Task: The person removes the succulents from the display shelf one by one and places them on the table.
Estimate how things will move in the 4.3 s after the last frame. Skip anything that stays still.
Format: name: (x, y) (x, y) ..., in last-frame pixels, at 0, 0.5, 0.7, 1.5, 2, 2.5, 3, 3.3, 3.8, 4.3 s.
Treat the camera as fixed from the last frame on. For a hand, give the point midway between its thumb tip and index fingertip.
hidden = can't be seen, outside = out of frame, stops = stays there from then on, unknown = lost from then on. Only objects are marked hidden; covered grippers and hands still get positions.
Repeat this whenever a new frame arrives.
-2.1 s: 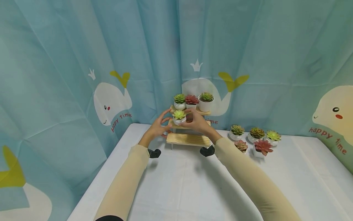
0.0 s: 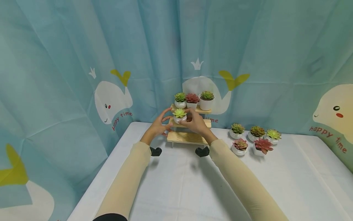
light green succulent in round white pot: (179, 115) (179, 115) (179, 115) (183, 112) (192, 113) (213, 116) (240, 118) (254, 121) (275, 127) (284, 138)
right hand: (182, 117) (181, 117) (181, 117) (184, 112) (194, 114) (215, 117) (242, 119) (257, 122) (280, 130) (286, 141)

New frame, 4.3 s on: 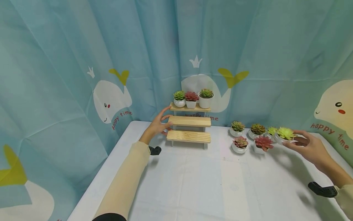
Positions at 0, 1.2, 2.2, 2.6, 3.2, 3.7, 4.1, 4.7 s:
light green succulent in round white pot: (284, 136) (281, 147) stops
right hand: (287, 138) (285, 149) (285, 148) (285, 149) (285, 149) (291, 141) (292, 130) (270, 114)

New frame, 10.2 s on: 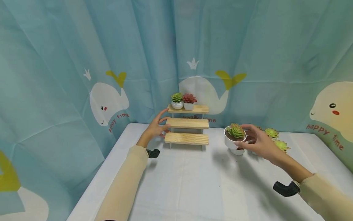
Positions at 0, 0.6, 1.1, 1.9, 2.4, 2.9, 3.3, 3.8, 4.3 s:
green succulent in large white pot: (235, 136) (244, 154) (243, 165) (244, 167) stops
right hand: (238, 135) (248, 153) (246, 163) (247, 165) (247, 165) (255, 155) (261, 143) (260, 133) (251, 123)

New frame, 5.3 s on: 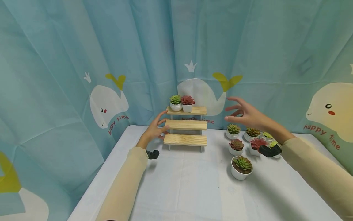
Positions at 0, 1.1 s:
right hand: (226, 108) (200, 98)

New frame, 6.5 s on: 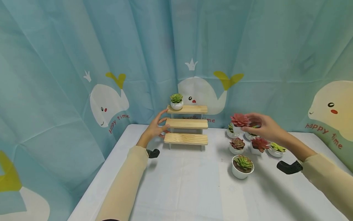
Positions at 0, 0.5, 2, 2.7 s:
red succulent in square white pot: (239, 123) (254, 132) (267, 163) (267, 165)
right hand: (243, 123) (257, 133) (269, 164) (269, 166)

